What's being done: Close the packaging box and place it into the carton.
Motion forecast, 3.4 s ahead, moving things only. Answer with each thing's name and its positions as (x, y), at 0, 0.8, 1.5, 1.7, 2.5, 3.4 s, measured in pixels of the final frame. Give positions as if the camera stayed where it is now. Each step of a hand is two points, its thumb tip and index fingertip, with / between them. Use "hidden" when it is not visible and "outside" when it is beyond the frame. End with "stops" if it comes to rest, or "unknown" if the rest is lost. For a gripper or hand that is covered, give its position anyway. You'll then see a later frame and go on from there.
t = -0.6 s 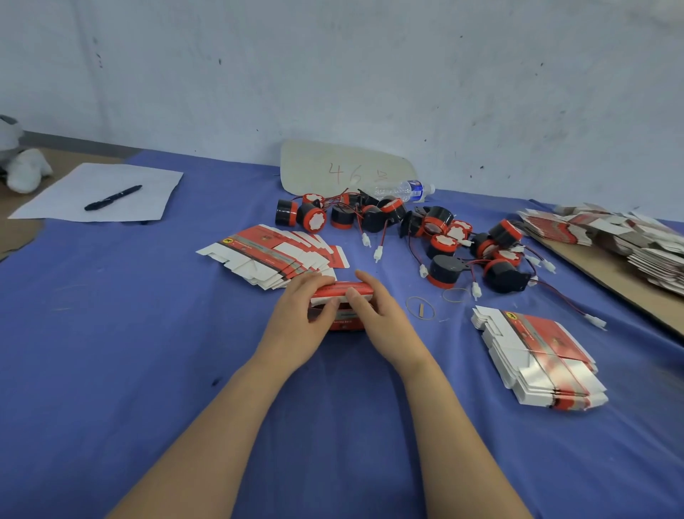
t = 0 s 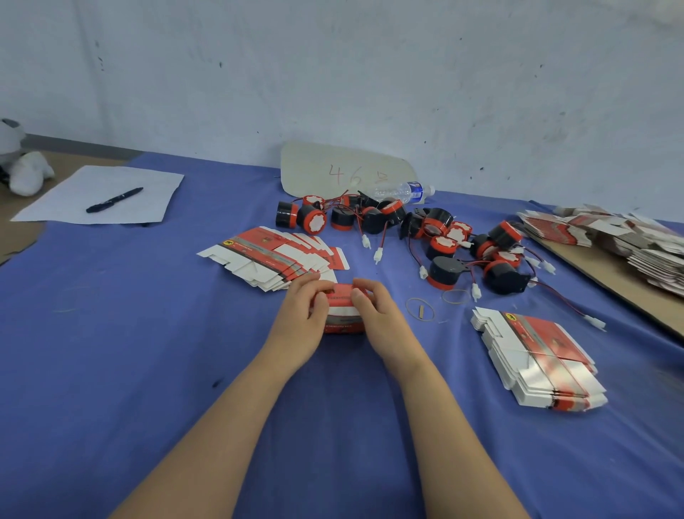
small red packaging box: (341, 307) (339, 307) (338, 306) (339, 306) (339, 313) (490, 251)
left hand: (320, 289)/(329, 275) (317, 293)/(339, 278) (320, 291)/(301, 262) (329, 291)/(310, 267) (324, 290)/(316, 267) (474, 233)/(455, 198)
right hand: (354, 289)/(350, 279) (348, 288)/(343, 280) (346, 295)/(352, 271) (356, 295)/(342, 281) (348, 308)/(337, 285) (524, 255)/(544, 216)

